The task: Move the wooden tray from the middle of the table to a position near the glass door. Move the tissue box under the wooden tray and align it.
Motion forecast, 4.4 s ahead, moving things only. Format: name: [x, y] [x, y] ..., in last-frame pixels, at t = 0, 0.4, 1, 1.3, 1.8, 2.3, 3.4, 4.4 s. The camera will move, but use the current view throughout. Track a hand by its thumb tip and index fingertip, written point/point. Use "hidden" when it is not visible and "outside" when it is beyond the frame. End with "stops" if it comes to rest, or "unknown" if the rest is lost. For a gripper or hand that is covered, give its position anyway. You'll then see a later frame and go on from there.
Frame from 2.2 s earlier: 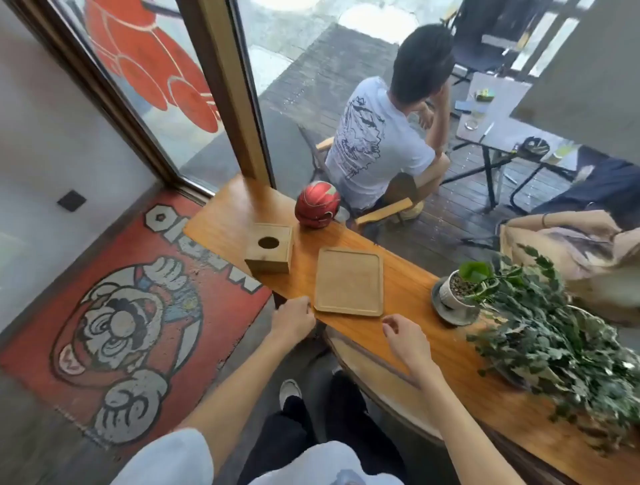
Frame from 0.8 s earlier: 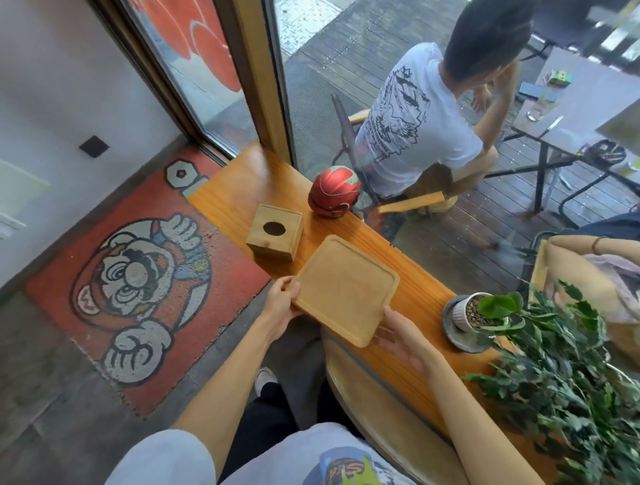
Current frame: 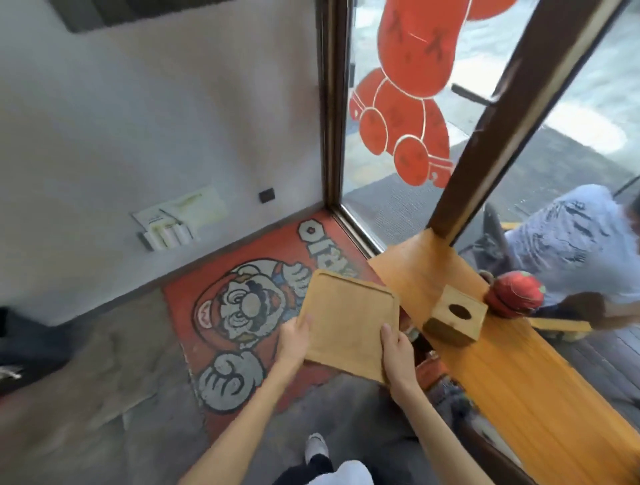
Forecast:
square wooden tray: [349, 325] [377, 289] [409, 238] [417, 245] [425, 256] stops
left hand: [310, 313]/[303, 334] [344, 271]/[338, 289] [387, 222]/[386, 215] [397, 230]/[401, 225] [405, 242]/[413, 235] [411, 243]/[417, 235] stops
right hand: [385, 326]/[380, 334] [416, 280]/[408, 297] [427, 249]/[445, 252] [435, 259]/[451, 263] [441, 275]/[458, 278] [448, 276]/[463, 278] [434, 271]/[451, 273] [432, 271]/[448, 273]

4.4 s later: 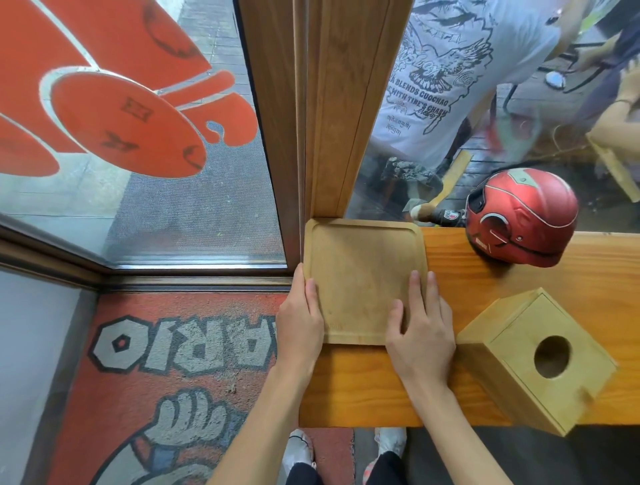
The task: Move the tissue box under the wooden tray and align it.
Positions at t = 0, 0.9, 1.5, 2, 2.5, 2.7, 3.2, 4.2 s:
wooden tissue box: [540, 360] [540, 360] [540, 360] [540, 360] [540, 360] [537, 354] [508, 419] [349, 395]
left hand: [309, 281]/[303, 263] [340, 350]/[326, 308] [345, 352]/[335, 308] [369, 374]/[351, 321] [483, 382]/[458, 352] [530, 375]/[476, 336] [481, 374]/[470, 343] [316, 399]/[293, 351]
right hand: [398, 303]/[415, 276] [387, 351]/[392, 316] [381, 363]/[396, 322] [380, 370]/[396, 327] [578, 351]/[579, 313] [589, 321]/[561, 310] [608, 424]/[545, 376] [372, 399]/[387, 359]

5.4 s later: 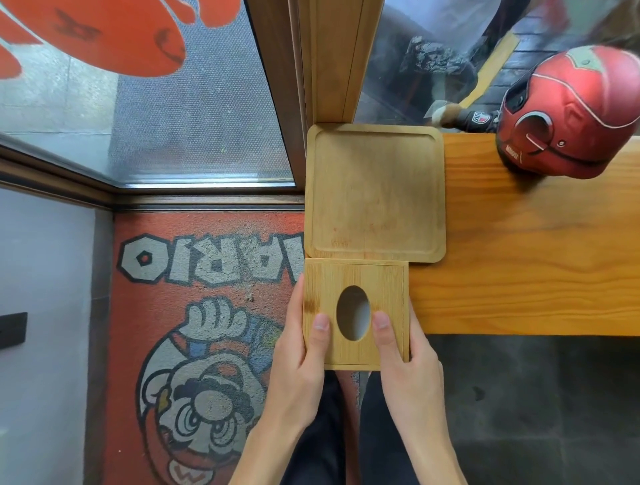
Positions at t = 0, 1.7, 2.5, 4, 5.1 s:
wooden tissue box: [355, 314] [355, 308] [352, 294] [353, 313] [354, 315]
left hand: [322, 315]/[305, 273] [319, 318]/[313, 295] [299, 230]/[300, 204] [297, 245]/[306, 219] [295, 245]/[303, 224]
right hand: [385, 317]/[400, 283] [381, 354]/[384, 322] [404, 353]/[409, 251] [422, 250]/[459, 220] [418, 271]/[436, 239]

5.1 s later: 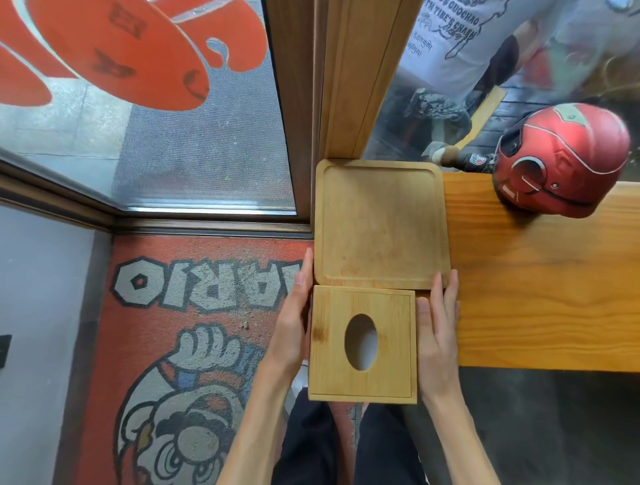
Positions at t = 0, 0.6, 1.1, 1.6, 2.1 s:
left hand: [305, 271]/[311, 251] [304, 333]/[317, 312] [294, 324]/[305, 306] [327, 459]/[332, 378] [332, 481]/outside
right hand: [426, 300]/[440, 269] [424, 363]/[414, 317] [423, 349]/[411, 317] [393, 453]/[391, 383] [526, 417]/outside

